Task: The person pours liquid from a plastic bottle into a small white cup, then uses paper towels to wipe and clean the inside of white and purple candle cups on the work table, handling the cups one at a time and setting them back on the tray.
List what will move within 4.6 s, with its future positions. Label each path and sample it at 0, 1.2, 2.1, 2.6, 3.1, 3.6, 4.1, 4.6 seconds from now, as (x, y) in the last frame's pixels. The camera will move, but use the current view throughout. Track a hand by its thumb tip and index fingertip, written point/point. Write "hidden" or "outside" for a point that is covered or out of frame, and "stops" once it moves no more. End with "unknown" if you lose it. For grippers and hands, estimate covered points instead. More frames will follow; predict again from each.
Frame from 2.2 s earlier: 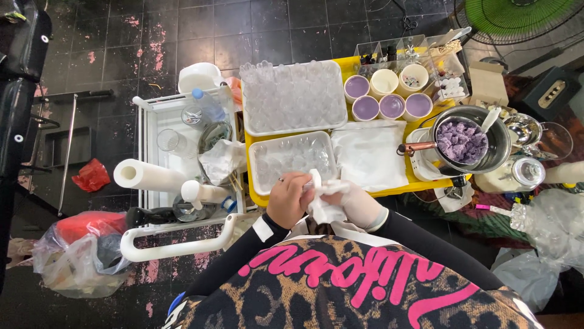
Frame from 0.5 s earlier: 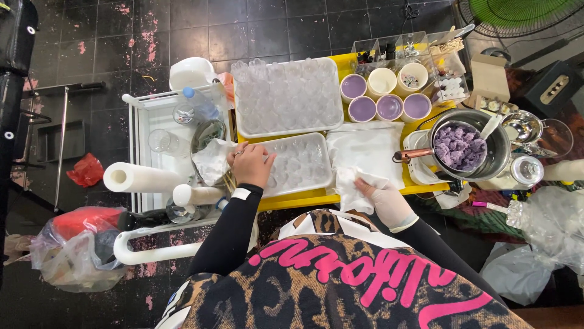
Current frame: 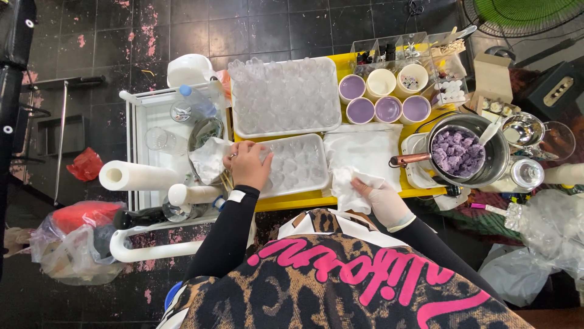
white paper towel: (350, 190) (339, 189) (323, 192) (334, 190) (333, 201) (331, 198) (338, 201) (329, 201)
small clear candle cup: hidden (262, 166) (315, 203) (320, 196) (316, 198) (320, 196) (324, 193) (320, 196)
left hand: (272, 158)/(265, 152) (272, 160)/(269, 158) (311, 198)/(316, 191) (324, 203)/(318, 189) (316, 199)/(316, 189) (313, 184)/(319, 181) (318, 187)/(321, 179) (312, 188)/(316, 188)
right hand: (356, 182)/(346, 183) (342, 184)/(335, 183) (328, 205)/(322, 194) (335, 202)/(327, 192) (333, 207)/(324, 202) (342, 206)/(332, 196) (338, 195)/(330, 194) (338, 208)/(329, 202)

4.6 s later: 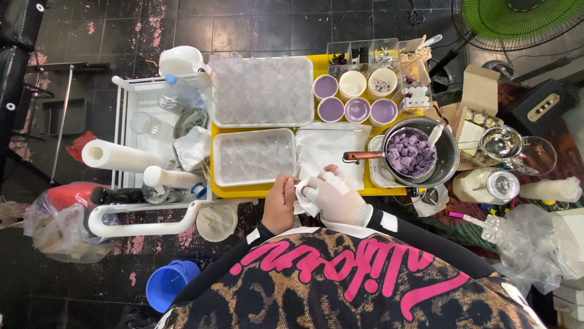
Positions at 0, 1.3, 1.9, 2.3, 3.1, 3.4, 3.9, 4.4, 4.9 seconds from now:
white paper towel: (307, 196) (337, 193) (334, 192) (336, 192) (309, 179) (302, 186) (316, 193) (307, 196) (318, 204)
small clear candle cup: hidden hidden hidden hidden (287, 180) (292, 182) (302, 185) (302, 190) (302, 195)
left hand: (291, 181)/(297, 183) (259, 144)/(253, 146) (264, 149)/(261, 142) (265, 146)/(265, 141) (287, 178)/(289, 173) (288, 173)/(297, 172) (291, 180)/(303, 173) (293, 184)/(294, 184) (308, 202)/(303, 182)
right hand: (315, 203)/(307, 197) (337, 199)/(328, 190) (336, 199)/(327, 189) (336, 196)/(328, 190) (320, 186)/(313, 175) (310, 199)/(298, 180) (307, 198)/(309, 190) (312, 202)/(306, 194) (314, 204)/(306, 197)

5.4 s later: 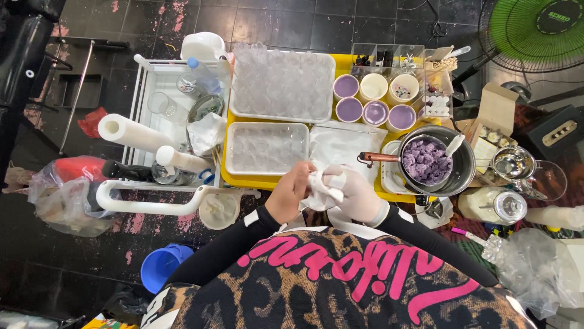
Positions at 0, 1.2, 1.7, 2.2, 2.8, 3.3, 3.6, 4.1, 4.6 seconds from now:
white paper towel: (321, 191) (327, 188) (332, 190) (333, 191) (322, 189) (321, 192) (330, 184) (338, 186) (339, 187)
small clear candle cup: (311, 178) (314, 177) (318, 179) (319, 178) (309, 187) (307, 187) (279, 156) (274, 133) hidden
left hand: (307, 173)/(315, 173) (320, 185)/(312, 166) (323, 190)/(314, 168) (321, 183)/(319, 165) (304, 173)/(313, 186) (302, 181)/(305, 183) (285, 159)/(281, 145) (282, 139)/(277, 125) (283, 140)/(278, 134)
right hand: (323, 195)/(319, 186) (330, 188)/(321, 183) (339, 182)/(329, 175) (336, 186)/(326, 180) (332, 202)/(323, 191) (333, 201)/(318, 185) (346, 191)/(333, 176) (351, 190)/(338, 177) (351, 193)/(339, 176)

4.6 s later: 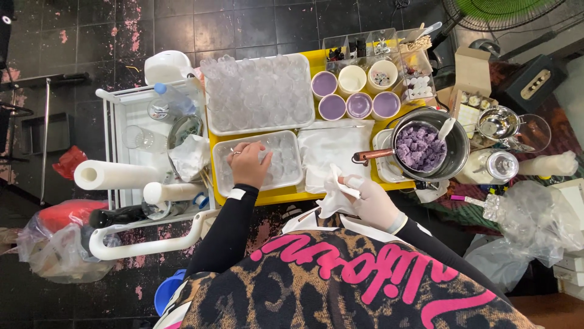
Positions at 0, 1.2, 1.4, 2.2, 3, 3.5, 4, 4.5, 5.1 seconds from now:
white paper towel: (335, 194) (341, 192) (340, 192) (303, 195) (317, 205) (310, 208) (301, 190) (308, 197) (307, 208)
small clear candle cup: hidden hidden (260, 135) (286, 188) (302, 192) (303, 186) (299, 185) (294, 184) hidden
left hand: (270, 154)/(263, 149) (276, 147)/(275, 146) (269, 138)/(268, 136) (280, 178)/(293, 172) (292, 184)/(301, 183) (290, 170)/(303, 181) (284, 164)/(293, 171) (298, 179)/(298, 171) (295, 171)/(305, 182)
right hand: (348, 198)/(333, 183) (352, 199)/(338, 180) (350, 196)/(337, 180) (307, 203)/(294, 191) (316, 199)/(304, 192) (313, 200)/(307, 192) (314, 199)/(304, 185) (312, 191)/(299, 186) (322, 207)/(311, 199)

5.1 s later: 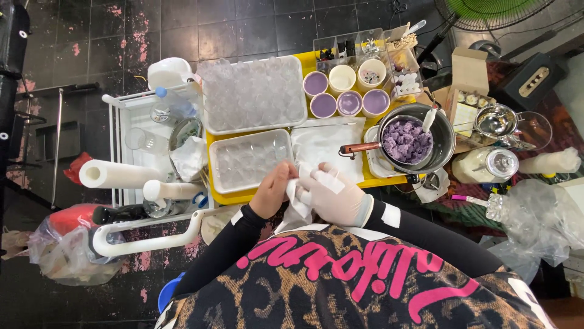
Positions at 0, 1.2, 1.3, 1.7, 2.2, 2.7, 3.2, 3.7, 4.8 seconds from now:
white paper towel: (297, 203) (310, 168) (307, 169) (307, 194) (326, 187) (335, 189) (336, 189) (338, 189) (305, 185)
small clear candle cup: hidden (287, 176) (288, 184) (278, 180) (259, 152) (264, 146) hidden hidden hidden
left hand: (287, 168)/(297, 179) (297, 182)/(293, 178) (304, 186)/(300, 183) (289, 184)/(291, 186) (265, 148)/(262, 149) (271, 144)/(267, 145) (272, 144)/(269, 145) (280, 138)/(275, 136) (295, 179)/(295, 181)
right hand: (312, 202)/(301, 194) (320, 176)/(307, 152) (323, 174)/(299, 152) (314, 175)/(302, 179) (340, 180)/(330, 183) (350, 183)/(339, 183) (350, 183)/(339, 183) (351, 182)/(342, 184) (311, 185)/(302, 177)

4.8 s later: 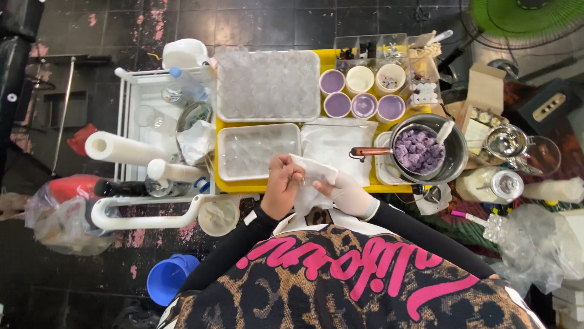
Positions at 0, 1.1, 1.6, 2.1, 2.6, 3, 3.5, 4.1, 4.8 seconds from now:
white paper towel: (312, 183) (310, 196) (317, 204) (311, 194) (328, 203) (322, 186) (308, 201) (335, 175) (334, 182)
small clear candle cup: (297, 174) hidden hidden (303, 178) (312, 188) (294, 178) (300, 196) (298, 177) (295, 140)
left hand: (303, 175)/(303, 177) (295, 178)/(293, 176) (304, 182)/(303, 174) (295, 168)/(304, 175) (307, 185)/(309, 176) (279, 180)/(288, 179) (296, 195)/(306, 181) (281, 175)/(288, 187) (294, 150)/(296, 149)
right hand: (318, 183)/(310, 174) (305, 202)/(300, 194) (320, 201)/(305, 189) (320, 203)/(304, 188) (329, 196)/(318, 193) (330, 189)/(321, 172) (306, 217)/(292, 196) (337, 184)/(327, 167) (345, 176)/(327, 178)

